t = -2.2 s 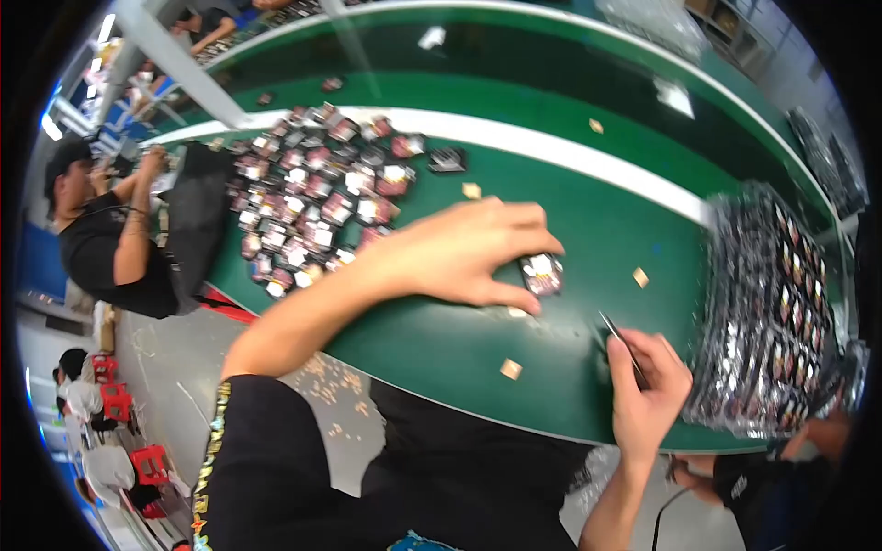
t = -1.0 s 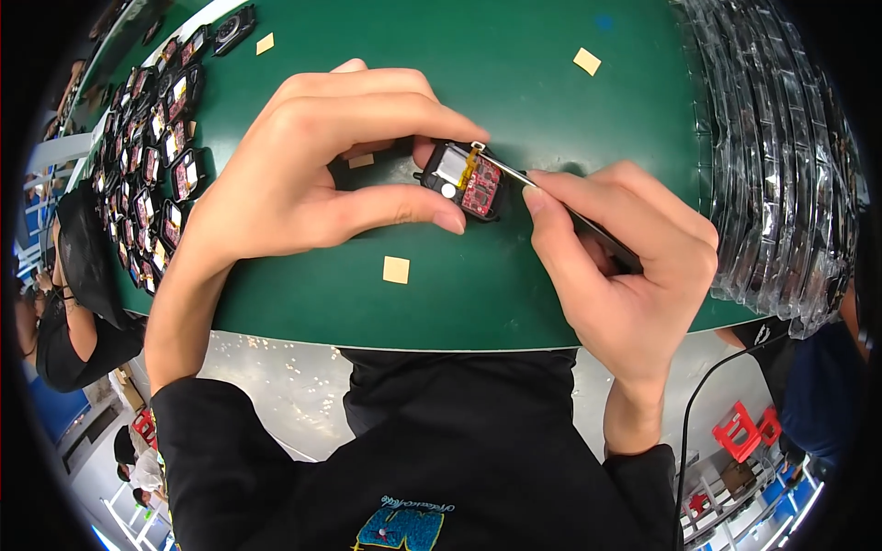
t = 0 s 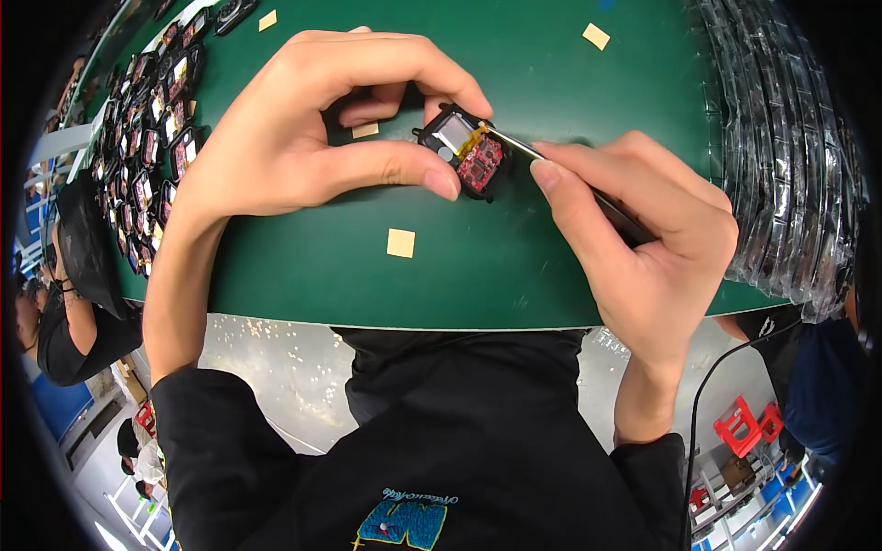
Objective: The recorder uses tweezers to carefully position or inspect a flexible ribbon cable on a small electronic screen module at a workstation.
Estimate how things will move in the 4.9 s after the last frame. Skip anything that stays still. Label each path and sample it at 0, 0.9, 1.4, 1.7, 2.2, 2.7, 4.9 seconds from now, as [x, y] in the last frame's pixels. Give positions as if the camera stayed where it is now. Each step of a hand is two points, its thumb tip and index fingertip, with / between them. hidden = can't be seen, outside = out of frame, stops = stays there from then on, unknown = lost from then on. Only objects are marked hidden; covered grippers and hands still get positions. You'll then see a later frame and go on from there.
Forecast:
metal tweezers: [572, 182] [575, 196] [587, 160] [585, 157] [587, 160] [575, 164] [575, 186]
black screen module with red circuit board: [463, 149] [460, 156] [454, 98] [836, 206] [838, 289] stops
black screen module with red circuit board: hidden hidden outside outside outside hidden [474, 151]
left hand: [427, 215]/[472, 110] [433, 209]/[474, 122] [441, 141]/[467, 52] unknown
right hand: [554, 179]/[546, 151] [556, 188]/[549, 166] [571, 147]/[575, 123] [574, 154]/[572, 136] [572, 153]/[572, 132] [556, 152]/[559, 134] [556, 177]/[552, 149]

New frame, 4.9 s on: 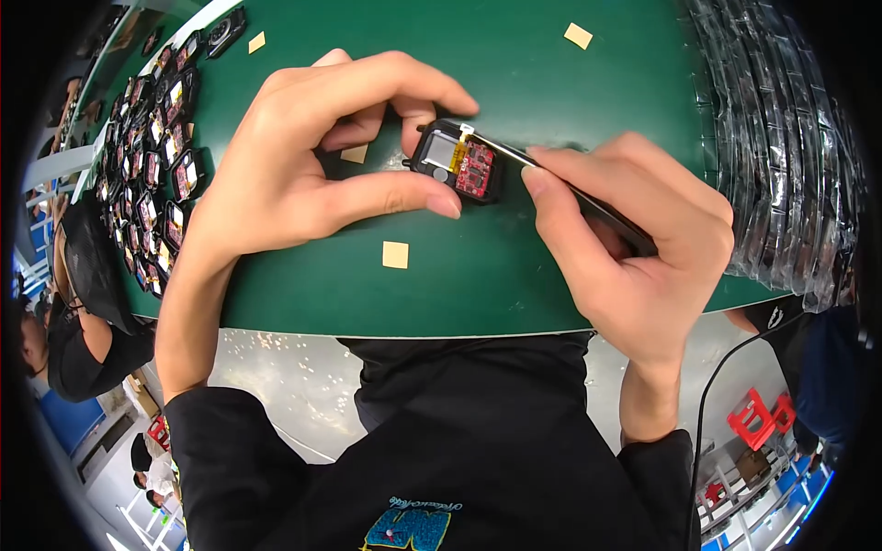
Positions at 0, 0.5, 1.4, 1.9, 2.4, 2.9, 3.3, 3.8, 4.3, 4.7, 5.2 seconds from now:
metal tweezers: [565, 189] [557, 191] [560, 203] [562, 206] [585, 172] [598, 173] [582, 163] [565, 176] [594, 163] [590, 172] [575, 182]
black screen module with red circuit board: [458, 161] [455, 164] [445, 178] [448, 174] [445, 168] [835, 207] [841, 272] stops
black screen module with red circuit board: hidden hidden hidden hidden outside outside outside outside outside [468, 103] [475, 152]
left hand: [430, 224]/[455, 111] [420, 226]/[445, 119] [421, 244]/[444, 146] [420, 237]/[444, 144] [425, 205]/[449, 128] [764, 223]/[816, 125] [823, 238]/[849, 226] outside [424, 126]/[503, 6] [451, 150]/[481, 61] [448, 209]/[490, 113]
right hand: [547, 181]/[539, 153] [540, 181]/[532, 152] [538, 193]/[525, 172] [544, 195]/[531, 179] [568, 156]/[568, 129] [570, 160]/[568, 135] [565, 155]/[566, 128] [548, 165]/[546, 136] [575, 153]/[579, 133] [573, 166]/[579, 139] [555, 174]/[551, 155]

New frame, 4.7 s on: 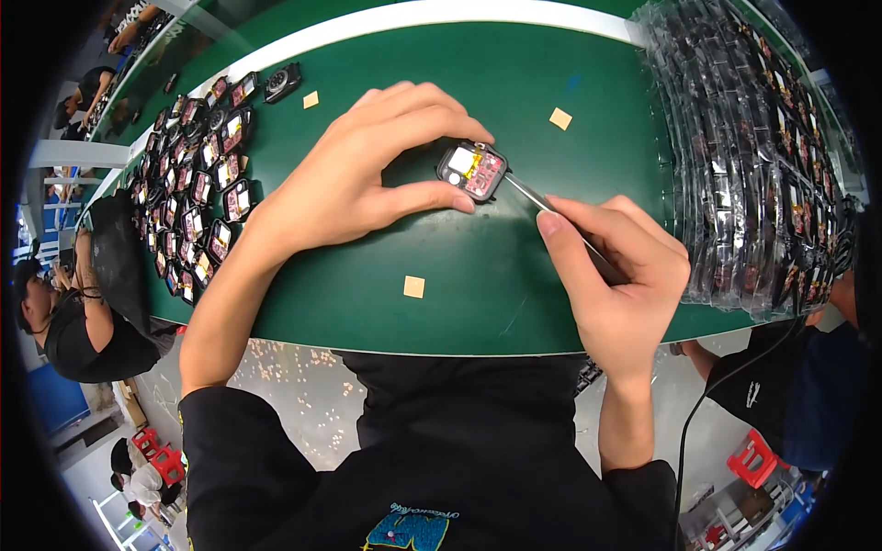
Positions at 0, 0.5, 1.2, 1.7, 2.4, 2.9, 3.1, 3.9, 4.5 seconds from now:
metal tweezers: [562, 226] [551, 234] [552, 232] [547, 237] [548, 241] [548, 242] [550, 241] [556, 240] [548, 223]
black screen module with red circuit board: [473, 169] [477, 210] [477, 207] [480, 206] [473, 211] [468, 216] [470, 218] [477, 216] [436, 148]
left hand: [458, 209]/[483, 139] [453, 255]/[489, 181] [456, 257]/[493, 176] [457, 248]/[483, 176] unknown
right hand: [549, 221]/[553, 201] [536, 228]/[533, 214] [539, 226]/[536, 207] [536, 227]/[532, 201] [532, 234]/[528, 216] [533, 237]/[527, 217] unknown

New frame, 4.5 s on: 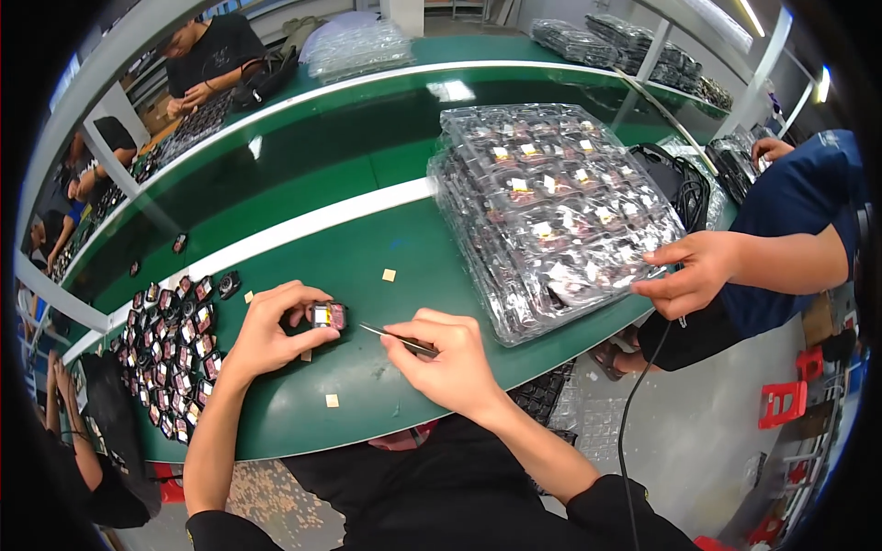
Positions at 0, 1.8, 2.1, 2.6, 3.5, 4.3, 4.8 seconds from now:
black screen module with red circuit board: [328, 317] [584, 175] stops
black screen module with red circuit board: [181, 242] hidden hidden [322, 323] [348, 356] stops
left hand: [331, 337]/[326, 302] [246, 208]/[245, 190] [213, 227]/[215, 212] [345, 342]/[345, 314] [350, 385]/[356, 336] stops
right hand: [390, 337]/[388, 325] [385, 348]/[383, 334] [385, 349]/[384, 336] [393, 342]/[391, 327] [398, 354]/[391, 344] [397, 350]/[386, 338] [393, 352]/[380, 341]

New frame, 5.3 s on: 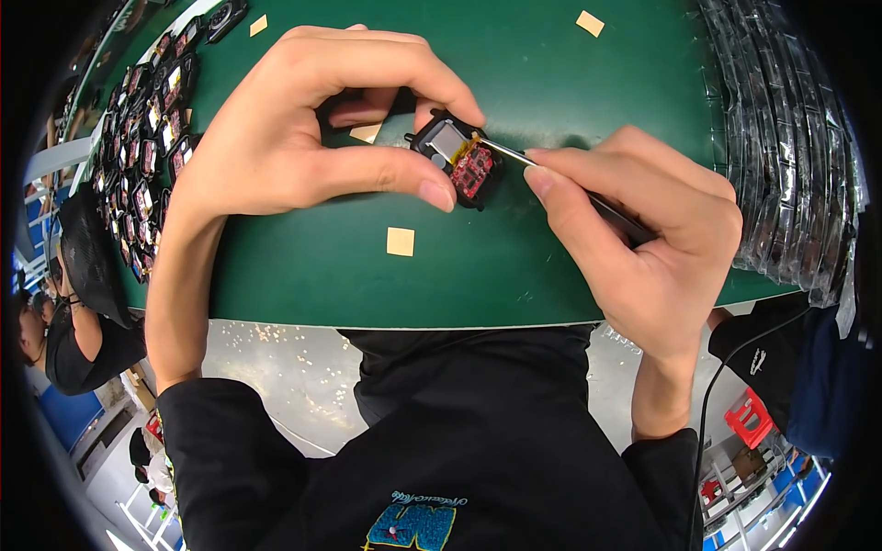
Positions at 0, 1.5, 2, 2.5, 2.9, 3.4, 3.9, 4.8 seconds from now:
metal tweezers: [568, 185] [569, 159] [590, 171] [588, 166] [592, 169] [586, 173] [574, 172] [573, 182]
black screen module with red circuit board: hidden hidden hidden outside [443, 80] [475, 142] [472, 145] [460, 148]
right hand: [546, 180]/[539, 156] [554, 149]/[554, 121] [563, 155]/[567, 129] [569, 155]/[573, 129] [570, 157]/[574, 131] [571, 163]/[576, 140] [554, 168]/[552, 142] [545, 172]/[541, 148]

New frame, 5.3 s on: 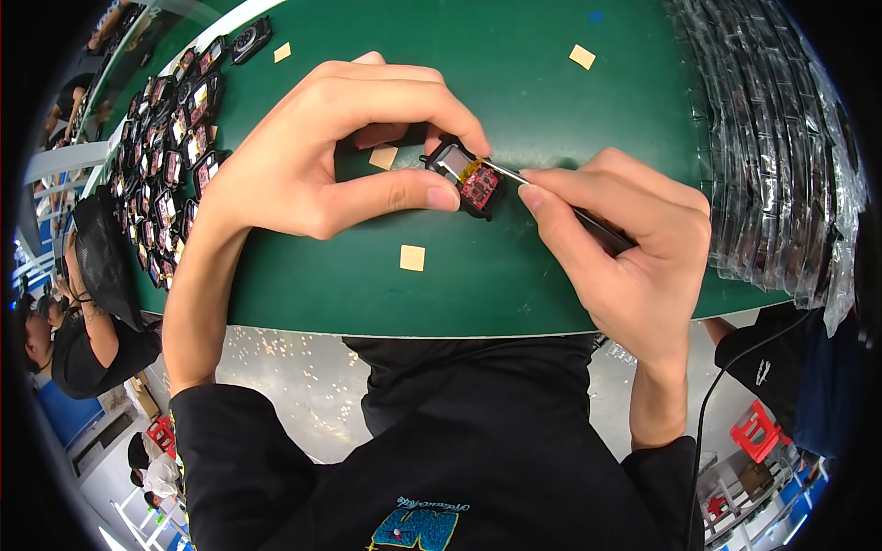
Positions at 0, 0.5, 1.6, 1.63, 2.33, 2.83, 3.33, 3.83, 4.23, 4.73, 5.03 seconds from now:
left hand: [430, 216]/[465, 146] [428, 214]/[459, 148] [427, 203]/[457, 147] [428, 203]/[458, 147] [403, 226]/[461, 148] [412, 224]/[449, 140] [407, 214]/[456, 139] [407, 215]/[456, 142] [416, 219]/[459, 138] [420, 219]/[453, 138] [424, 221]/[453, 139]

